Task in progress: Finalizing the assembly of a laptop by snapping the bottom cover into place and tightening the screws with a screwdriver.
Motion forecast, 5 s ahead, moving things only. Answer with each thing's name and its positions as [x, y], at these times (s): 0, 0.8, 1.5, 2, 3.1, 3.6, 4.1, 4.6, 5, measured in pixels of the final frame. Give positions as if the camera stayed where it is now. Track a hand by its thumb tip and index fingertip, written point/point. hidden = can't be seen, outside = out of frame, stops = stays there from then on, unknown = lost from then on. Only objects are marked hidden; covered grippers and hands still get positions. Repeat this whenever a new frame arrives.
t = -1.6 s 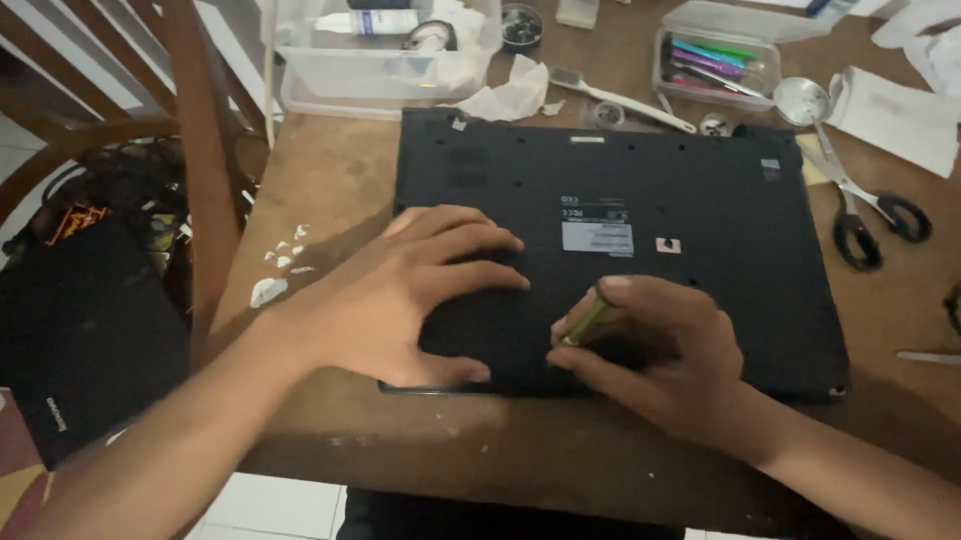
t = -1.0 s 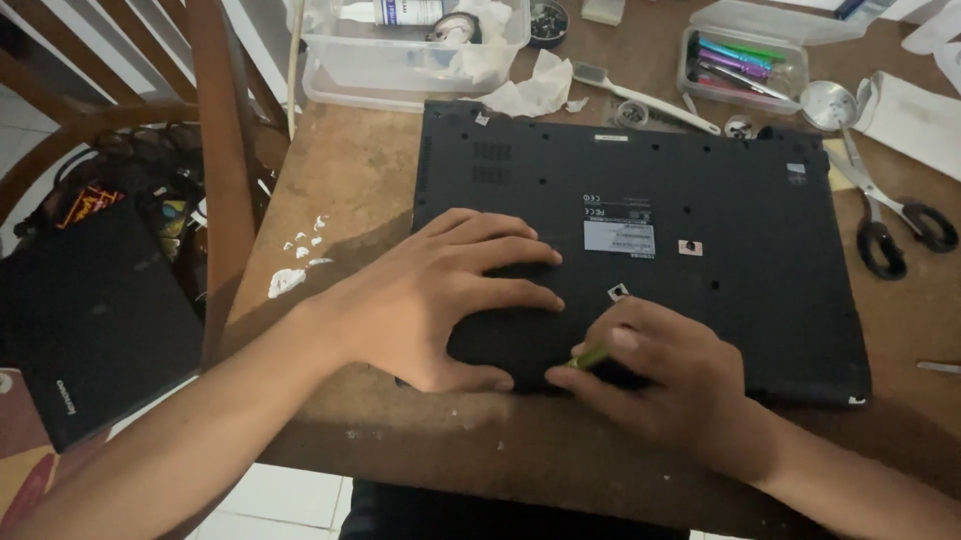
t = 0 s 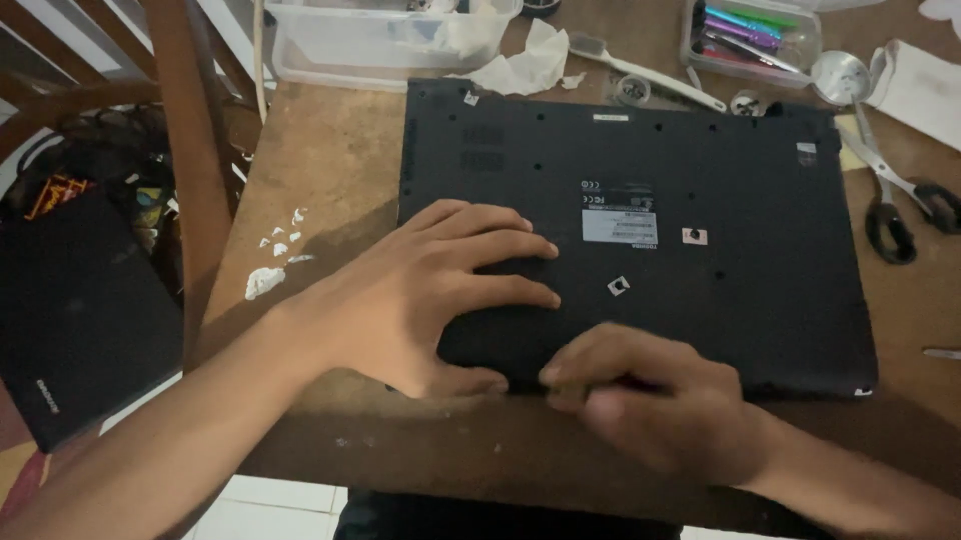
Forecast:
green precision screwdriver: [574, 393] [586, 375] [591, 362] [594, 347] [600, 367] [588, 379] [599, 358] [643, 331] [679, 316]
left hand: [503, 386]/[550, 305] [513, 387]/[555, 302] [513, 388]/[564, 267] [509, 386]/[563, 267] [510, 384]/[564, 266] [507, 386]/[560, 268] [511, 384]/[562, 268] [530, 390]/[559, 286] [574, 357]/[573, 333]
right hand: [592, 402]/[562, 395] [611, 380]/[599, 370] [585, 384]/[624, 329] [559, 381]/[621, 317] [594, 391]/[639, 333] [576, 395]/[626, 368] [573, 407]/[640, 331] [624, 359]/[720, 273] [642, 334]/[774, 249]

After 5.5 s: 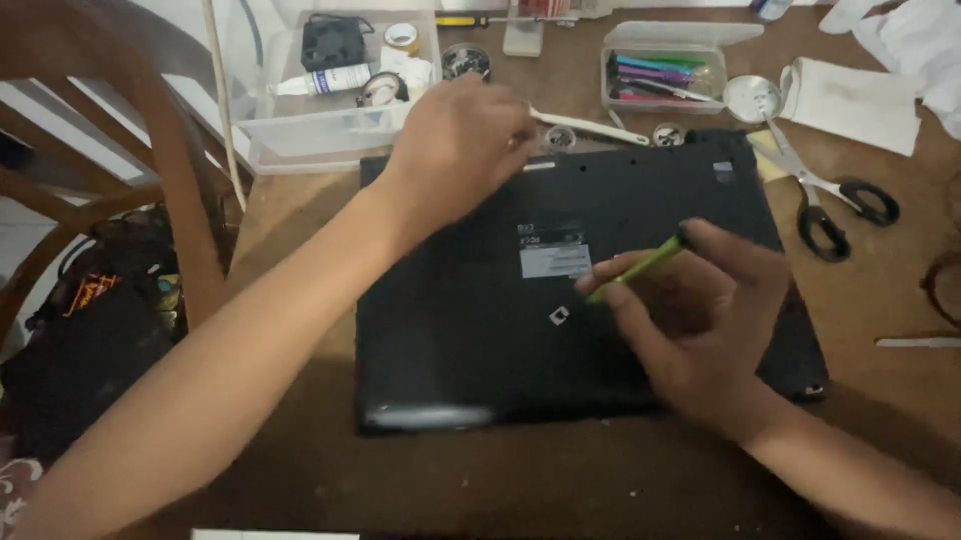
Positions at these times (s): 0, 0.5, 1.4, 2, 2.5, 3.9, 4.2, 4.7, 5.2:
green precision screwdriver: [637, 268] [637, 261] [354, 375] [347, 408] [360, 406] hidden [314, 417] [316, 413] [318, 408]
left hand: [536, 134]/[525, 142] [558, 127]/[548, 124] [363, 456]/[376, 324] [358, 457]/[375, 325] [363, 452]/[376, 323] [360, 450]/[376, 320] [361, 450]/[375, 324] [364, 448]/[382, 318] [362, 431]/[376, 306]
right hand: [613, 295]/[695, 235] [614, 290]/[684, 223] [354, 410]/[339, 337] [350, 434]/[314, 389] [344, 425]/[363, 408] [339, 432]/[306, 426] [347, 423]/[299, 394] [349, 425]/[309, 407] [355, 431]/[293, 429]

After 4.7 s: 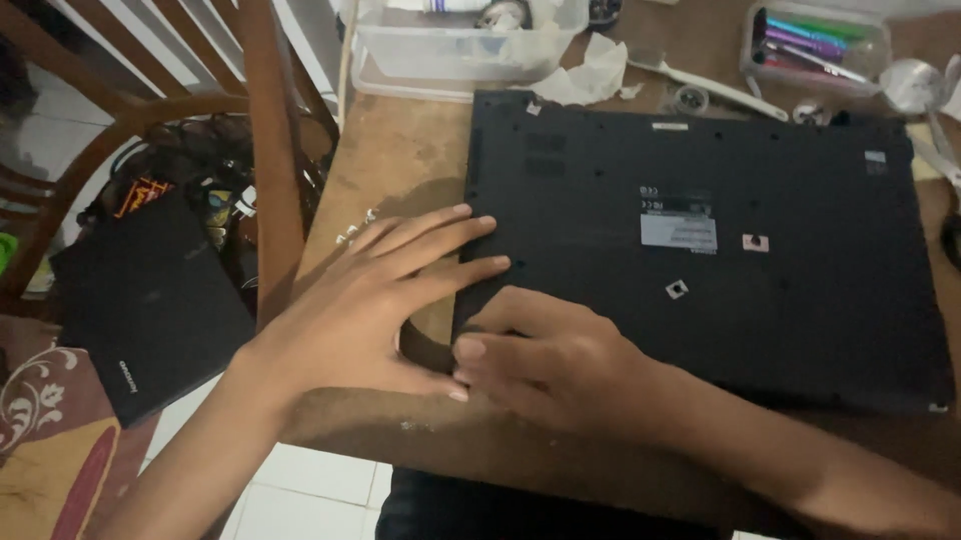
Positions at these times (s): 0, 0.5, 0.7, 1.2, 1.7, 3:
green precision screwdriver: [458, 354] [464, 350] [466, 348] [467, 351] [468, 354] [543, 278]
left hand: [471, 397]/[507, 266] [467, 379]/[501, 252] [471, 394]/[502, 254] [474, 392]/[504, 252] [469, 397]/[497, 253] [511, 360]/[504, 325]
right hand: [473, 372]/[449, 347] [473, 379]/[455, 368] [479, 380]/[461, 356] [473, 380]/[467, 334] [476, 403]/[468, 331] [540, 311]/[589, 219]

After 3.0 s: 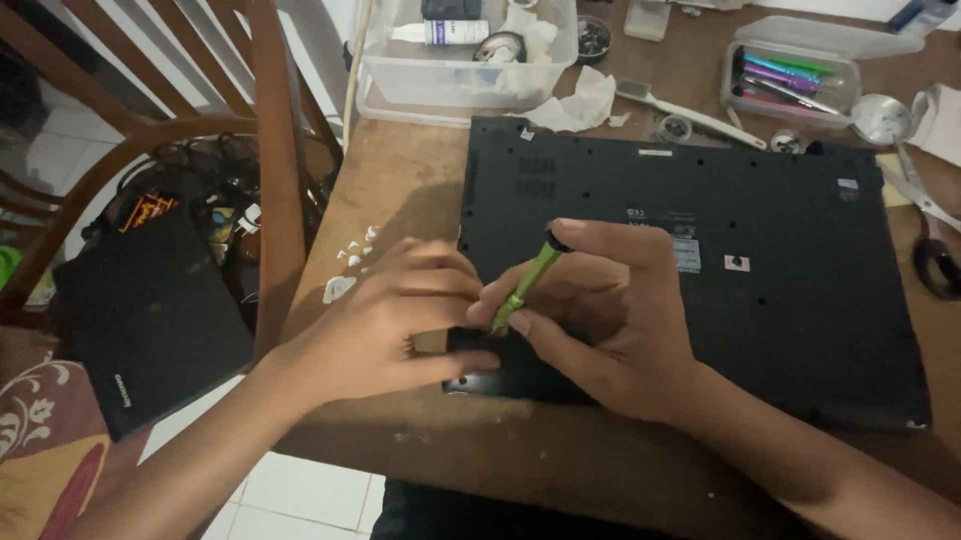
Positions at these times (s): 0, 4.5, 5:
black Toshiba laptop: [671, 264] [729, 252] [736, 247]
left hand: [498, 367]/[492, 333] [410, 170]/[406, 125] [448, 186]/[410, 110]
right hand: [523, 319]/[563, 232] outside outside

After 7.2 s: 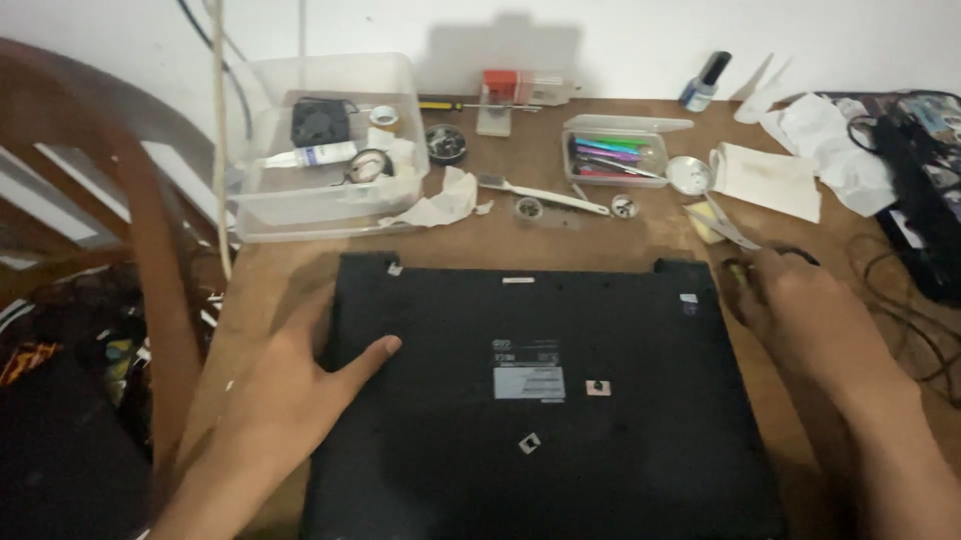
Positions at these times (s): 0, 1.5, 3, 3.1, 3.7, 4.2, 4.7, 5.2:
green precision screwdriver: [743, 270] [488, 249] [471, 264] [465, 261] [471, 249] [476, 240] [478, 242] [478, 249]
left hand: [392, 337]/[348, 282] [481, 333]/[437, 270] [480, 331]/[448, 268] [479, 330]/[451, 268] [481, 327]/[454, 266] [479, 331]/[450, 270] [478, 330]/[444, 268] [470, 327]/[441, 270]
right hand: [736, 283]/[742, 277] [484, 249]/[500, 216] [476, 281]/[477, 235] [462, 288]/[472, 238] [466, 282]/[459, 230] [471, 274]/[473, 211] [473, 273]/[479, 215] [472, 274]/[484, 220]

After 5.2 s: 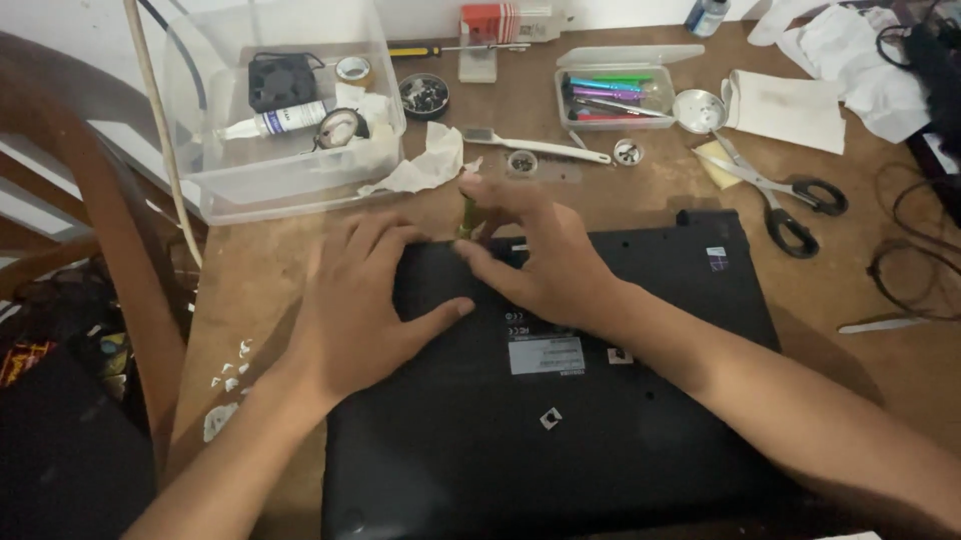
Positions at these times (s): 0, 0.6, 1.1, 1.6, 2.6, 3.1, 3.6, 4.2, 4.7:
green precision screwdriver: [467, 216] [476, 206] [473, 201] [481, 191] [474, 200] [462, 208] [467, 195] stops
right hand: [464, 244]/[470, 182] [465, 241]/[481, 168] [471, 238]/[475, 164] [477, 226]/[490, 150] [470, 237]/[479, 162] [465, 241]/[465, 172] stops

